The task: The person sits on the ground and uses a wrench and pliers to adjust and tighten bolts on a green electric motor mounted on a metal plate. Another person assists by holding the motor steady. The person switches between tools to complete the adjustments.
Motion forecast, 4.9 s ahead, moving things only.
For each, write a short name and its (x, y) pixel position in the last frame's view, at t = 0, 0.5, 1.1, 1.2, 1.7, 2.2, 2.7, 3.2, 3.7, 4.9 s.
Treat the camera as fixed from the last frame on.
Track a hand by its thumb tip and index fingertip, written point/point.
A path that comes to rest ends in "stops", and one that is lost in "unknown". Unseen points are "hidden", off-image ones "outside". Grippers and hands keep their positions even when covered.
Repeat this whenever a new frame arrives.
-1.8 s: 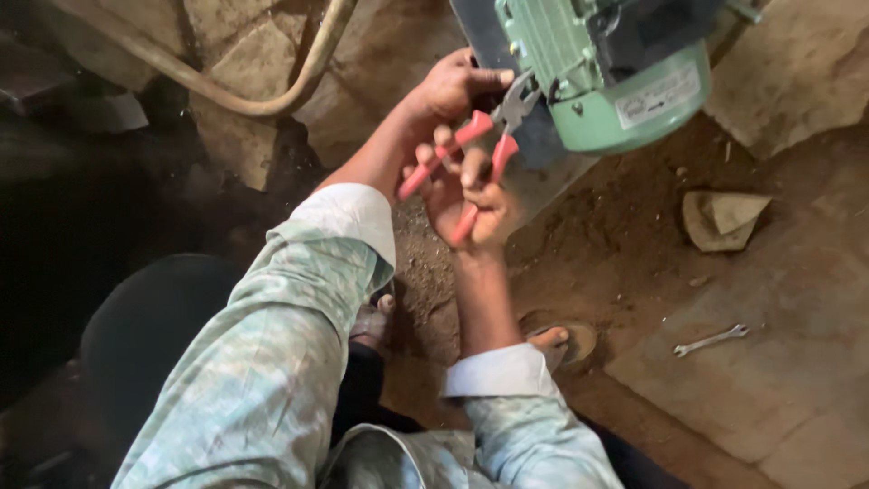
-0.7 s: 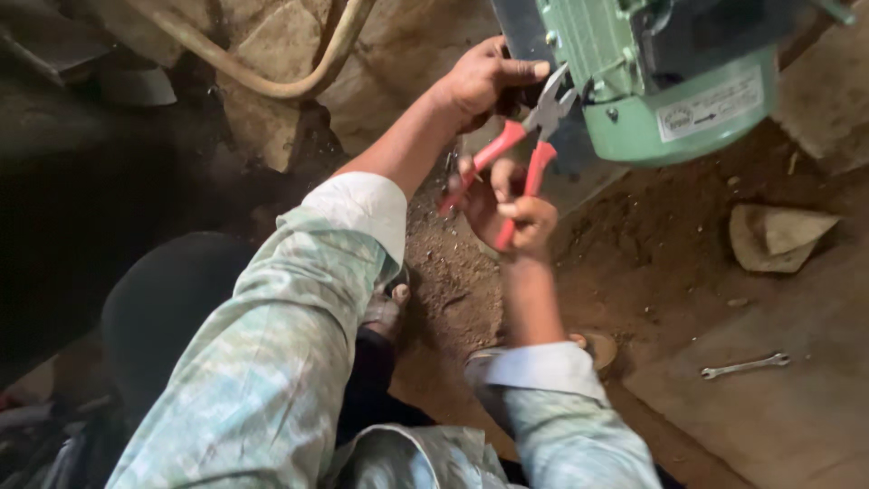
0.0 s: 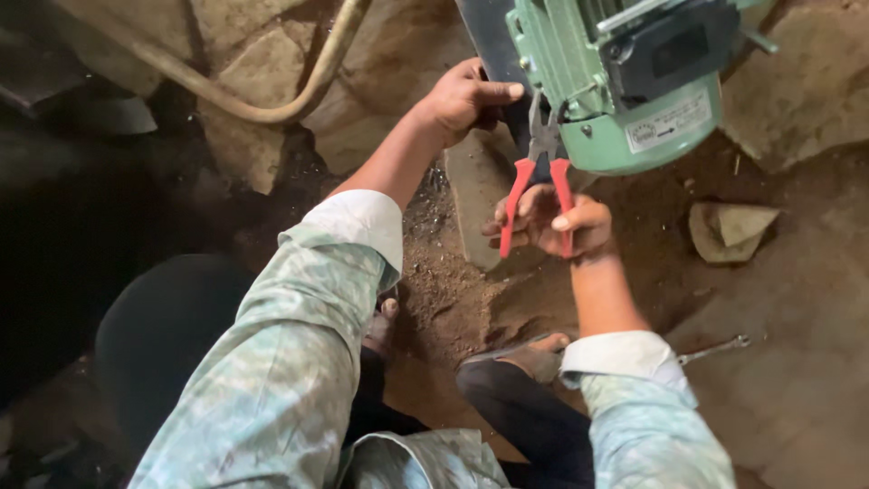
red-handled pliers: (542, 166) (523, 166) (485, 144) (489, 142) (545, 233) (570, 311) (573, 308) (580, 312) (570, 282) (526, 212)
green electric motor on metal plate: (611, 54) (611, 54) (611, 54) (611, 54) outside outside outside outside outside outside
left hand: (519, 89)/(519, 87) (517, 93)/(517, 93) (499, 79)/(504, 88) (502, 78)/(511, 83) outside outside (545, 98)/(542, 65) (535, 46)/(539, 57) outside (560, 22)/outside
right hand: (564, 225)/(525, 211) (525, 236)/(516, 232) (456, 204)/(442, 187) (459, 206)/(439, 175) (559, 283)/(552, 275) (606, 352)/(592, 320) (608, 346)/(600, 319) (612, 347)/(602, 330) (592, 323)/(587, 300) (525, 245)/(532, 213)

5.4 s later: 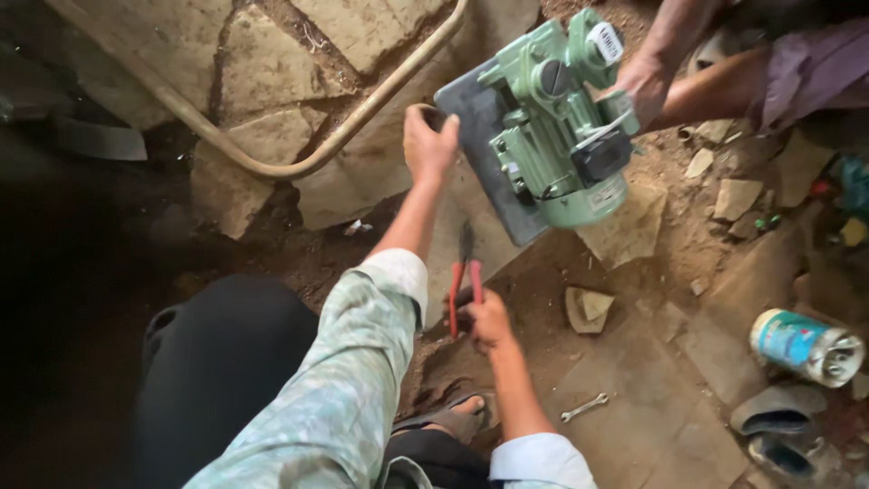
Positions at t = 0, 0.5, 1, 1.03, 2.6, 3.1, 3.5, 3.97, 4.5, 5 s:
red-handled pliers: (466, 272) (491, 228) (465, 249) (463, 247) (453, 247) stops
green electric motor on metal plate: (554, 133) (554, 137) (558, 140) (560, 139) (539, 159) (542, 158) (543, 156) (546, 155) (552, 142) (556, 142)
small silver open-ended wrench: (584, 407) (584, 407) (584, 407) (584, 407) (563, 390) (570, 387) (581, 355) (565, 256) (494, 185) (499, 170)
left hand: (460, 114)/(440, 110) (483, 124)/(483, 128) (498, 156)/(500, 133) (500, 154)/(500, 135) (460, 111)/(454, 124) unknown
right hand: (461, 306)/(451, 287) (499, 283)/(481, 241) (468, 288)/(465, 247) (463, 286)/(465, 246) (564, 383)/(565, 397) (566, 398)/(567, 382) (566, 367)/(575, 361) (577, 299)/(574, 290) (482, 221)/(480, 216) (498, 201)/(489, 194)

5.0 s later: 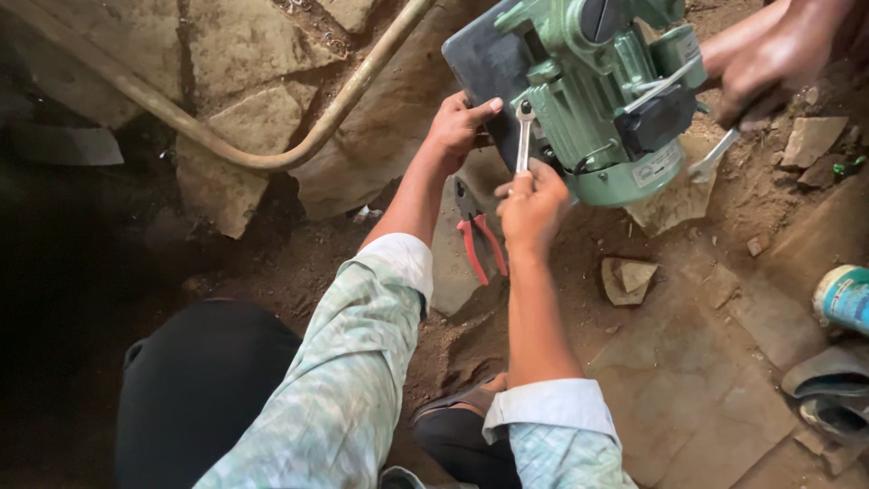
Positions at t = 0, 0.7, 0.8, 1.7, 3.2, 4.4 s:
red-handled pliers: (474, 228) hidden hidden hidden (466, 188) (447, 93)
small silver open-ended wrench: (523, 144) (493, 131) (487, 120) (471, 71) hidden (451, 265)
left hand: (507, 92)/(504, 98) (519, 81)/(514, 88) (518, 83)/(515, 90) (499, 75)/(509, 67) (466, 180)/(464, 183) (438, 120)/(438, 87)
right hand: (523, 171)/(512, 162) (478, 118)/(468, 117) (475, 96)/(466, 93) (455, 35)/(431, 30) (453, 223)/(443, 186) (560, 127)/(637, 80)

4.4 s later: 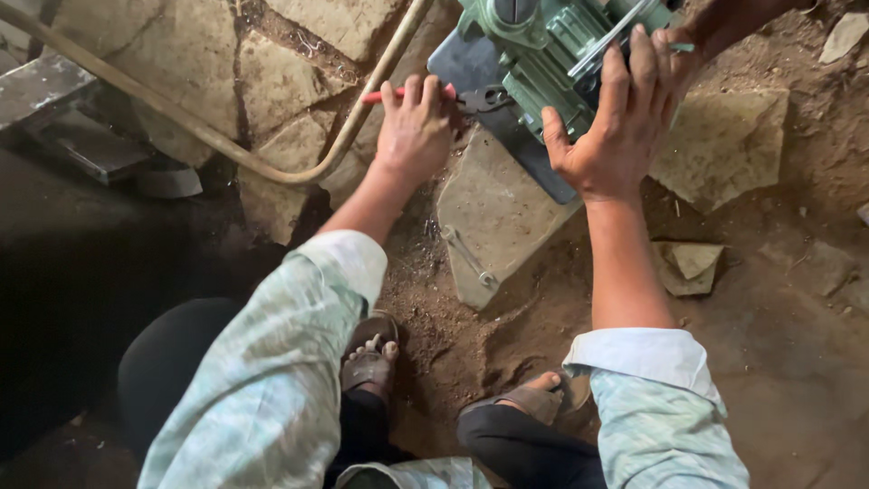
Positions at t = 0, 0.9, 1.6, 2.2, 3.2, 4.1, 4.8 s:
red-handled pliers: (445, 96) (445, 82) (437, 80) (454, 116) (440, 101) (448, 109) (455, 124)
left hand: (449, 124)/(446, 95) (448, 109)/(444, 74) (430, 117)/(433, 84) (461, 143)/(449, 110) (436, 135)/(426, 97) (432, 148)/(431, 109) (447, 159)/(441, 130)
right hand: (547, 104)/(613, 40) (566, 117)/(613, 47) (565, 109)/(612, 46) (566, 104)/(616, 41) (560, 101)/(612, 30) unknown

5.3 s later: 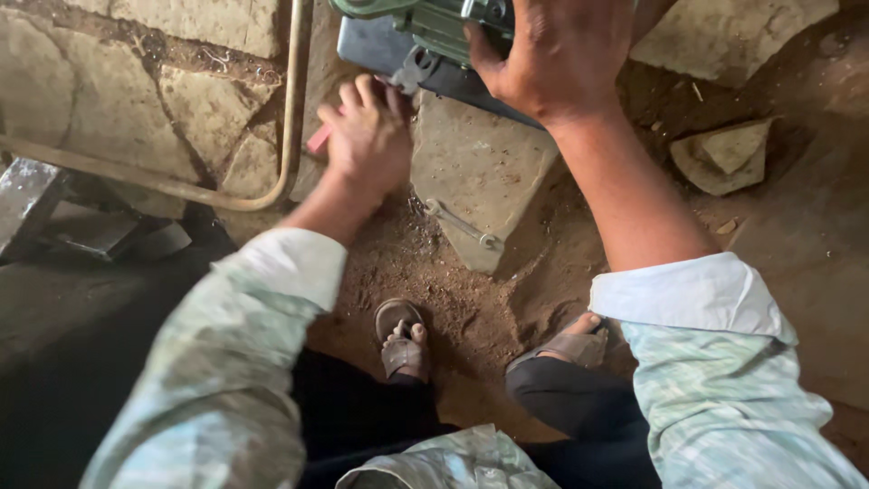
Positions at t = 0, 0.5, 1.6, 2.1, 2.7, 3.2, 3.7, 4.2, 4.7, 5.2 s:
red-handled pliers: (380, 92) (334, 38) (367, 79) (348, 64) (437, 201) stops
larger silver open-ended wrench: hidden hidden hidden hidden hidden outside outside (391, 169) (518, 109) (501, 105)
left hand: (396, 127)/(379, 98) (350, 89)/(352, 48) (386, 113)/(361, 78) (359, 102)/(369, 56) outside outside outside (357, 153)/(362, 135) (392, 131)/(382, 107) (394, 129)/(384, 98)

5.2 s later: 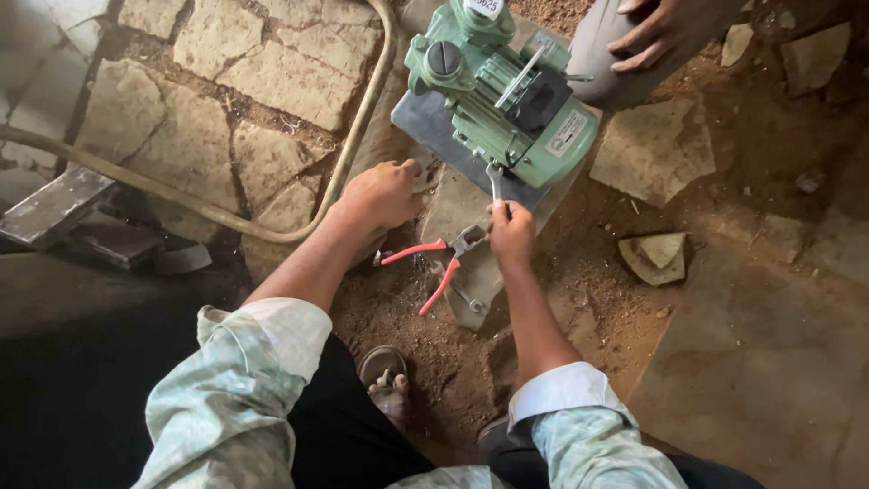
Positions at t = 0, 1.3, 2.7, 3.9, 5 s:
larger silver open-ended wrench: (498, 194) (490, 195) (515, 189) (532, 195) (528, 184)
left hand: (416, 197)/(411, 175) (436, 114)/(394, 53) (459, 90)/(426, 61) (463, 89)/(439, 79) (465, 97)/(438, 80)
right hand: (496, 196)/(488, 207) (486, 206)/(483, 220) (517, 199)/(510, 209) (534, 215)/(540, 209) (540, 193)/(542, 200)

